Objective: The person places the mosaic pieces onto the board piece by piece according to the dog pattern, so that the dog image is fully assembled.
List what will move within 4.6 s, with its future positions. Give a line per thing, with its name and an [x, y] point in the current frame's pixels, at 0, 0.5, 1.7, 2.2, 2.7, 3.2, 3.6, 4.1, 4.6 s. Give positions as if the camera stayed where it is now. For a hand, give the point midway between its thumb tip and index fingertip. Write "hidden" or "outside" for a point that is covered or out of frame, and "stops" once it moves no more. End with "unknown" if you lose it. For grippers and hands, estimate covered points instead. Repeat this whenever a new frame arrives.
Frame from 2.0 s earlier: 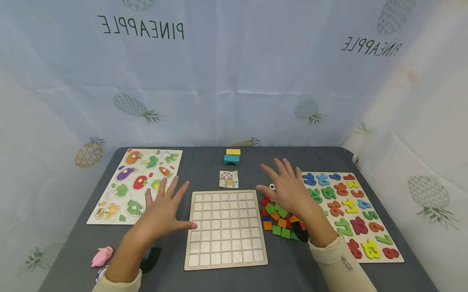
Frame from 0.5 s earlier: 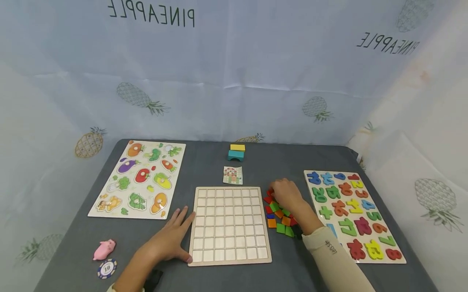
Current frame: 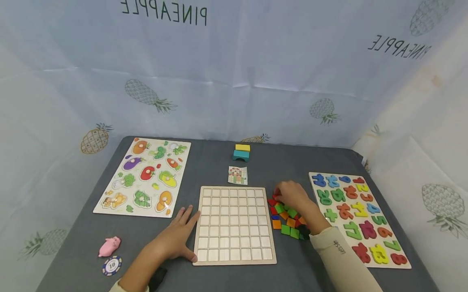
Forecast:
red quarter-circle tile: [277, 191] [229, 187] [216, 193] stops
orange square tile: hidden hidden hidden hidden hidden hidden [278, 207] [278, 197] [233, 191]
right hand: [276, 199] [227, 186] [214, 194] [238, 191] [280, 204] [278, 209] [278, 210] [276, 199] [231, 190]

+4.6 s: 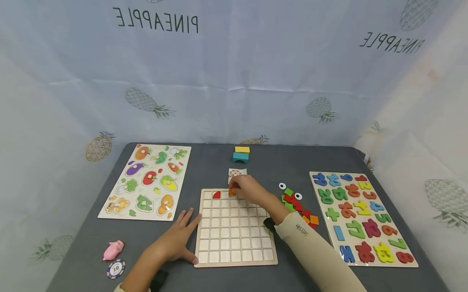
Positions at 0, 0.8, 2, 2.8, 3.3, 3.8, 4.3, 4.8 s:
red quarter-circle tile: [272, 203] [272, 203] [271, 202] [272, 193] [244, 191] [234, 193] stops
right hand: [230, 192] [224, 195] [272, 206] [270, 200] [242, 192] [233, 193] [232, 195] [232, 199]

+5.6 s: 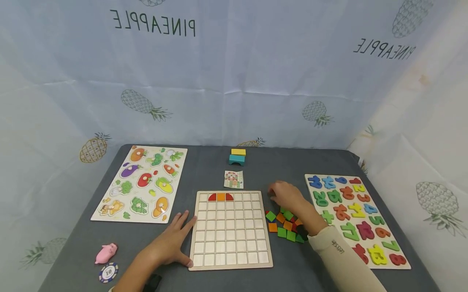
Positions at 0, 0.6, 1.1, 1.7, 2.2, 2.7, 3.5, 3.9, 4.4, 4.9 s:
red quarter-circle tile: hidden hidden [272, 193] [232, 193] [204, 204] stops
right hand: [270, 199] [279, 204] [269, 200] [229, 200] [202, 205] [200, 206] [207, 211] [250, 210] [270, 220] [270, 217]

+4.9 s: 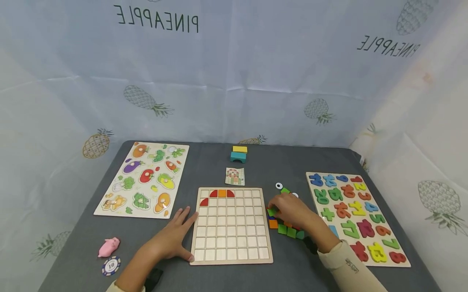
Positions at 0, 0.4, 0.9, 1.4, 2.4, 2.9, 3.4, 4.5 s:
green square tile: [271, 212] [237, 208] [204, 214] stops
red quarter-circle tile: hidden hidden [271, 212] [271, 212] [267, 209] [254, 209] [240, 209] [200, 222]
right hand: [271, 214] [236, 212] [204, 218] [203, 211] [267, 215] [267, 215] [237, 209] [200, 224]

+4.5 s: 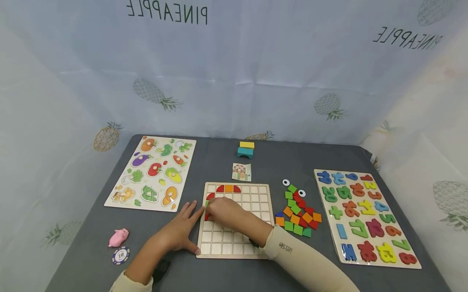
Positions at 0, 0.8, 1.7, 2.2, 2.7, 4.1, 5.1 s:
round eye tile: [286, 182] [286, 182] [285, 180] [269, 180] [221, 196] stops
right hand: [207, 219] [238, 197] [284, 186] [267, 184] [219, 198] [221, 197] [300, 195]

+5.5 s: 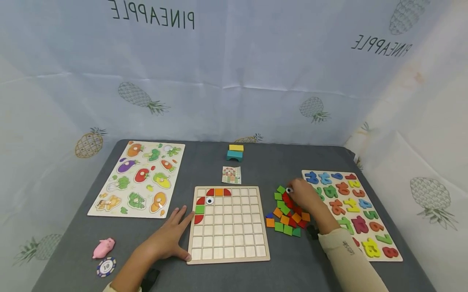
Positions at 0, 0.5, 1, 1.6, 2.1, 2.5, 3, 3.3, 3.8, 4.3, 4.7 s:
round eye tile: [290, 190] [245, 191] [228, 199] stops
small red tile: hidden hidden hidden hidden hidden hidden hidden hidden [286, 197] [285, 196] [267, 183]
right hand: [287, 192] [245, 193] [226, 202] [226, 203] [242, 197] [243, 205] [233, 211] [239, 205] [286, 199] [286, 197] [265, 188]

